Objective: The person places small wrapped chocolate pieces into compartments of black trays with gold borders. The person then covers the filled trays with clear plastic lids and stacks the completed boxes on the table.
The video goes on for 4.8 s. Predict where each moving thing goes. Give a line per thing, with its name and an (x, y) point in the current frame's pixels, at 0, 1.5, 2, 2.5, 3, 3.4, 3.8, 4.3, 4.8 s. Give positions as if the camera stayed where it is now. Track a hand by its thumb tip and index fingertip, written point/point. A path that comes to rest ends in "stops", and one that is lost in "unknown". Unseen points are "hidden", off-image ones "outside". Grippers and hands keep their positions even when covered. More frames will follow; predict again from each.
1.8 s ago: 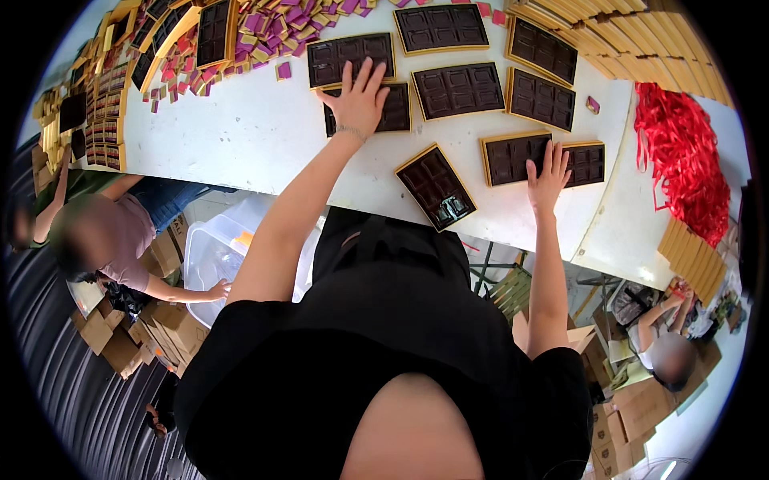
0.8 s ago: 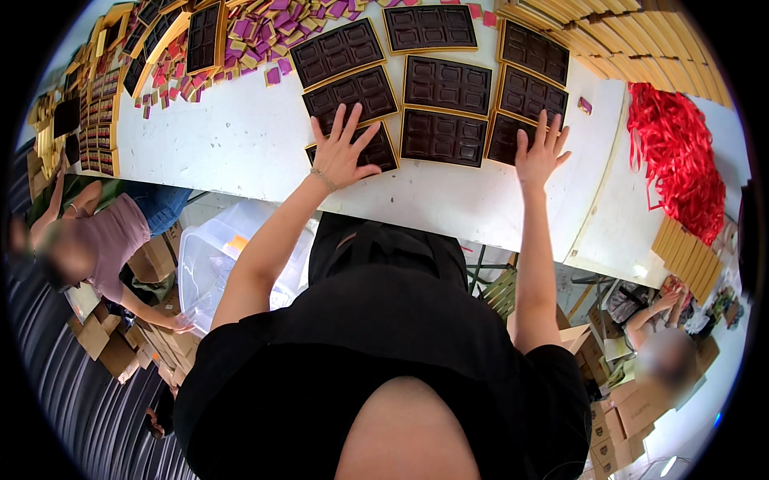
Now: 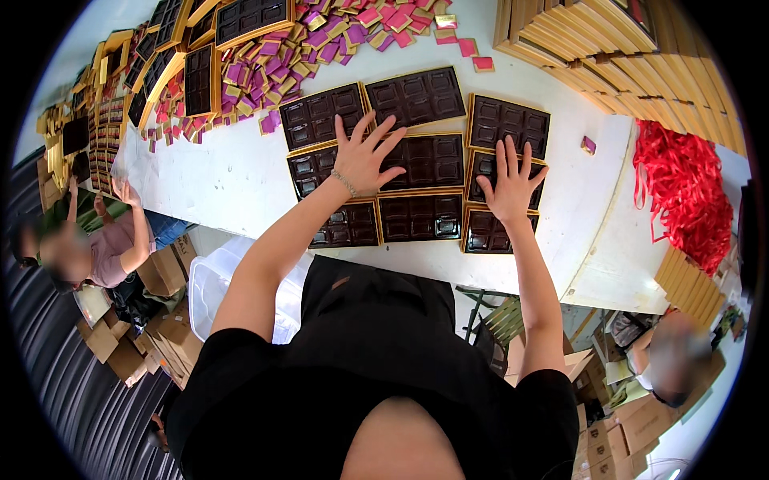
black tray with gold border: (415, 98) (408, 113) stops
pink and gold wrapped chocolate: (483, 64) (483, 64) (483, 64) (474, 45) (433, 87) (427, 102) (415, 104) (411, 103) (406, 101)
pink and gold wrapped chocolate: hidden hidden hidden hidden (391, 74) (356, 102) (351, 110) (344, 108) (344, 108)
left hand: (403, 172)/(403, 129) (379, 118)/(388, 99) (401, 161)/(397, 107) (403, 55)/(398, 33) (383, 69)/(387, 60) (355, 96)/(359, 83) (358, 148)/(353, 102) (394, 58)/(399, 38) (384, 43)/(389, 31)
right hand: (479, 174)/(500, 142) (453, 110)/(434, 98) (432, 140)/(440, 102) (471, 53)/(474, 44) (444, 83)/(434, 74) (427, 101)/(435, 94) (405, 144)/(414, 102) (393, 145)/(414, 103) (449, 39)/(445, 25)

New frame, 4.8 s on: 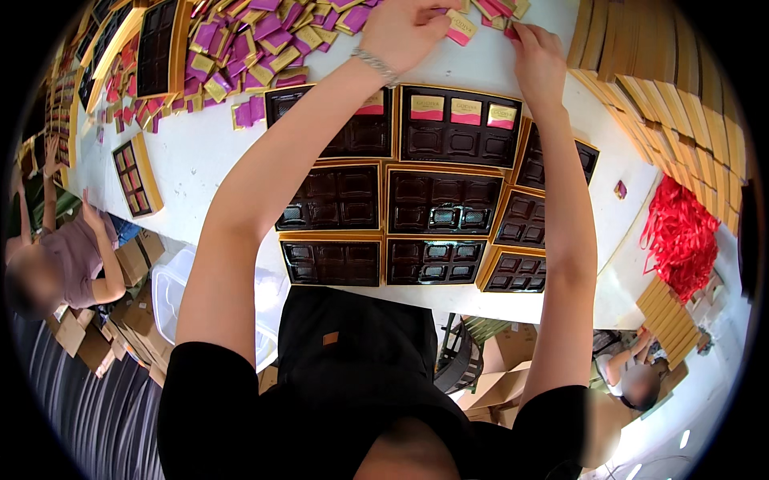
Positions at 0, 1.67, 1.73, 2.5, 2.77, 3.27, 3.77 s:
pink and gold wrapped chocolate: (459, 29) (297, 110) stops
pink and gold wrapped chocolate: (514, 31) (332, 105) stops
purple and gold wrapped chocolate: hidden (310, 80) (284, 122) (290, 134) (291, 138) (295, 146) (295, 146)
purple and gold wrapped chocolate: hidden (418, 62) (418, 62) (336, 134) (333, 138) (327, 145) (327, 145)
purple and gold wrapped chocolate: hidden hidden hidden hidden hidden (294, 78) (307, 70)
left hand: (450, 24)/(457, 9) (304, 76)/(295, 58) (277, 116)/(267, 98) (301, 147)/(319, 138) (313, 172)/(308, 131) (280, 152)/(275, 120) (273, 109)/(273, 89)
right hand: (513, 38)/(513, 21) (448, 61)/(449, 44) (441, 64)/(450, 48) (345, 135)/(339, 117) (334, 175)/(333, 134) (333, 148)/(328, 112) (314, 60)/(321, 45)

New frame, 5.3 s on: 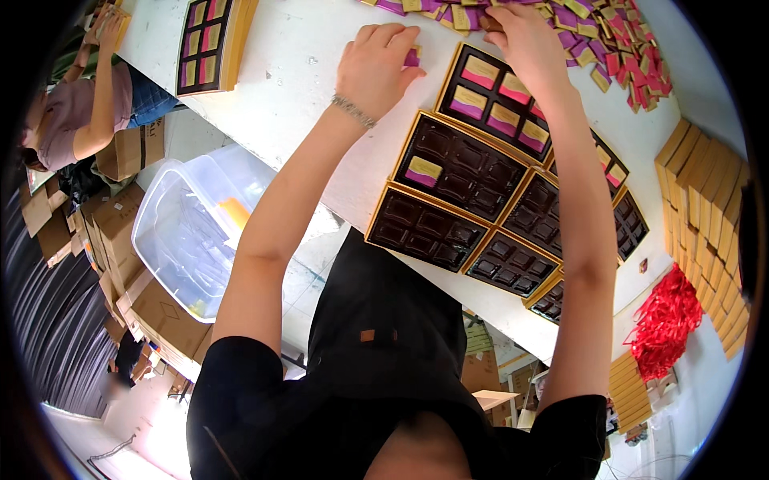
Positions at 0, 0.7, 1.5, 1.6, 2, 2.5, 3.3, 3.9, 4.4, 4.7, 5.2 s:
purple and gold wrapped chocolate: (411, 56) (448, 184) (458, 184) (459, 184) (453, 186) stops
purple and gold wrapped chocolate: hidden hidden hidden hidden hidden (394, 194) (390, 220) (388, 236) stops
purple and gold wrapped chocolate: hidden hidden hidden hidden hidden (461, 173) (412, 233) (417, 247) stops
purple and gold wrapped chocolate: hidden hidden hidden hidden hidden hidden hidden hidden (439, 216) (440, 227) (443, 243)
purple and gold wrapped chocolate: hidden hidden hidden hidden hidden hidden hidden hidden (501, 221) (487, 265) (487, 267)
left hand: (413, 63)/(417, 39) (437, 186)/(447, 167) (431, 239)/(459, 191) (433, 242)/(461, 193) (427, 9)/outside (390, 197)/(404, 166) (380, 249)/(400, 228) (412, 14)/(413, 0) (422, 202)/(438, 186) (439, 254)/(459, 254) (422, 254)/(450, 250)
right hand: (497, 23)/(497, 14) (489, 207)/(489, 194) (437, 227)/(478, 190) (445, 226)/(479, 193) (488, 38)/(504, 33) (455, 184)/(472, 157) (392, 260)/(417, 225) (456, 6)/outside (511, 213)/(513, 207) (493, 259)/(499, 250) (456, 265)/(482, 248)

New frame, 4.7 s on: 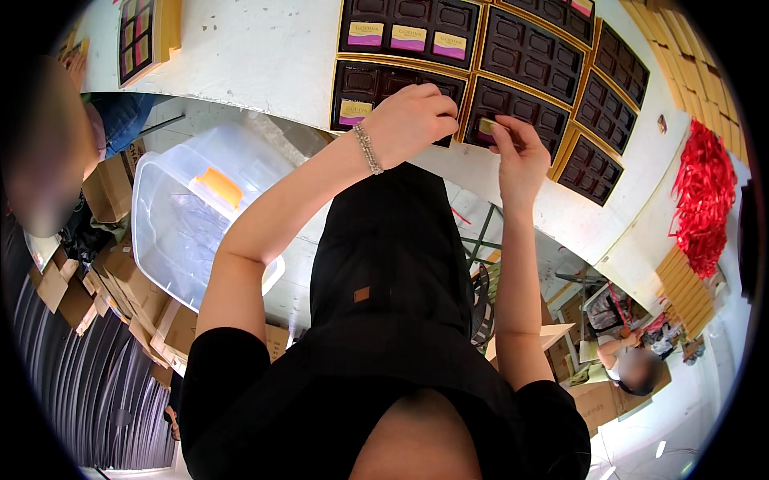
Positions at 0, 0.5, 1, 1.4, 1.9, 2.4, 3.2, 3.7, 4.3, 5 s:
purple and gold wrapped chocolate: (408, 82) (421, 106) (432, 127) stops
purple and gold wrapped chocolate: hidden hidden outside outside (502, 59) stops
purple and gold wrapped chocolate: hidden hidden hidden hidden hidden hidden hidden outside (580, 91) (573, 23)
left hand: (426, 130)/(449, 123) (412, 146)/(440, 129) outside outside (503, 48)/(493, 39) (489, 104)/(507, 70) outside outside (550, 75)/(549, 68) (542, 142)/(555, 94)
right hand: (493, 126)/(497, 116) (457, 153)/(476, 121) outside outside (547, 81)/(550, 64) (543, 91)/(543, 80) outside outside (588, 83)/(588, 81) (548, 39)/(569, 17)

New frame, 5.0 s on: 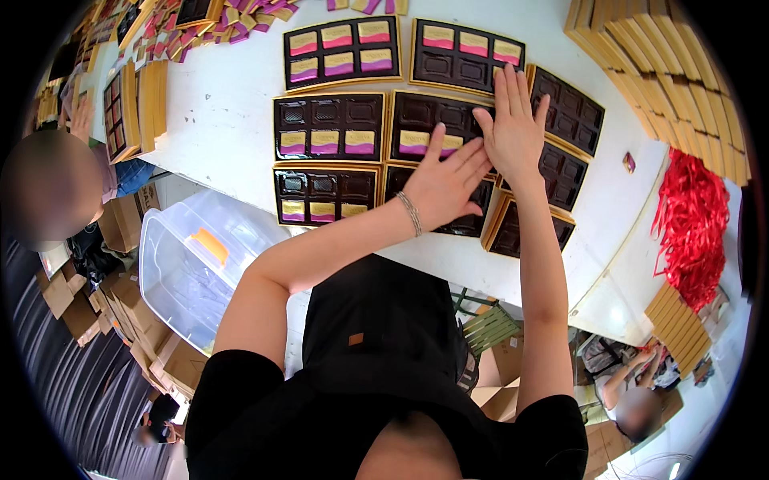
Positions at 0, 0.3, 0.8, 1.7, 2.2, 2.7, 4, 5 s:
purple and gold wrapped chocolate: hidden hidden outside (438, 64) stops
left hand: (475, 212)/(488, 161) (437, 87)/(439, 47) outside (434, 99)/(439, 64) (367, 15)/(370, 1) outside (421, 235)/(442, 213) (398, 258)/(411, 220)
right hand: (474, 104)/(499, 72) (492, 35)/(493, 20) outside (452, 110)/(471, 76) (437, 3)/outside outside (444, 240)/(462, 211) (419, 248)/(428, 214)

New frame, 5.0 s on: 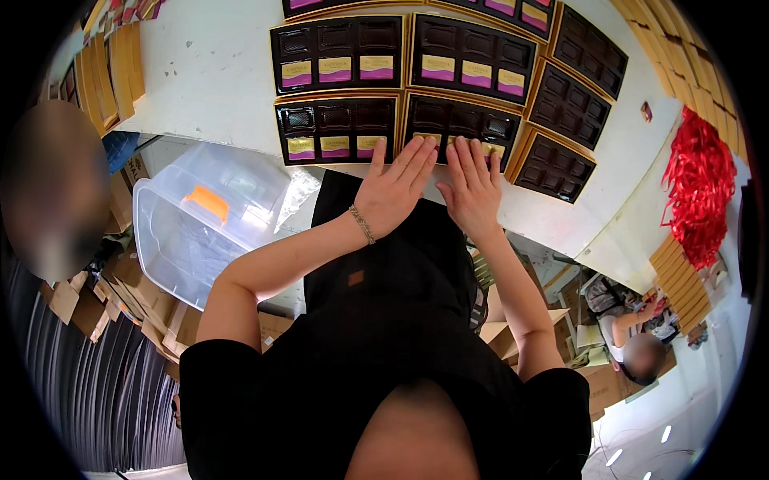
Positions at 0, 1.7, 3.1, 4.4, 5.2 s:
purple and gold wrapped chocolate: hidden outside hidden (574, 55) (574, 55)
purple and gold wrapped chocolate: hidden (604, 28) hidden (592, 68) (592, 68)
purple and gold wrapped chocolate: hidden hidden hidden (575, 54) (545, 109)
purple and gold wrapped chocolate: hidden hidden outside (618, 79) (615, 84)
left hand: (417, 193)/(432, 152) outside outside (571, 52)/(563, 38) (542, 109)/(542, 79)
right hand: (439, 182)/(449, 146) (604, 25)/(602, 4) outside (619, 78)/(622, 74) (585, 117)/(598, 101)

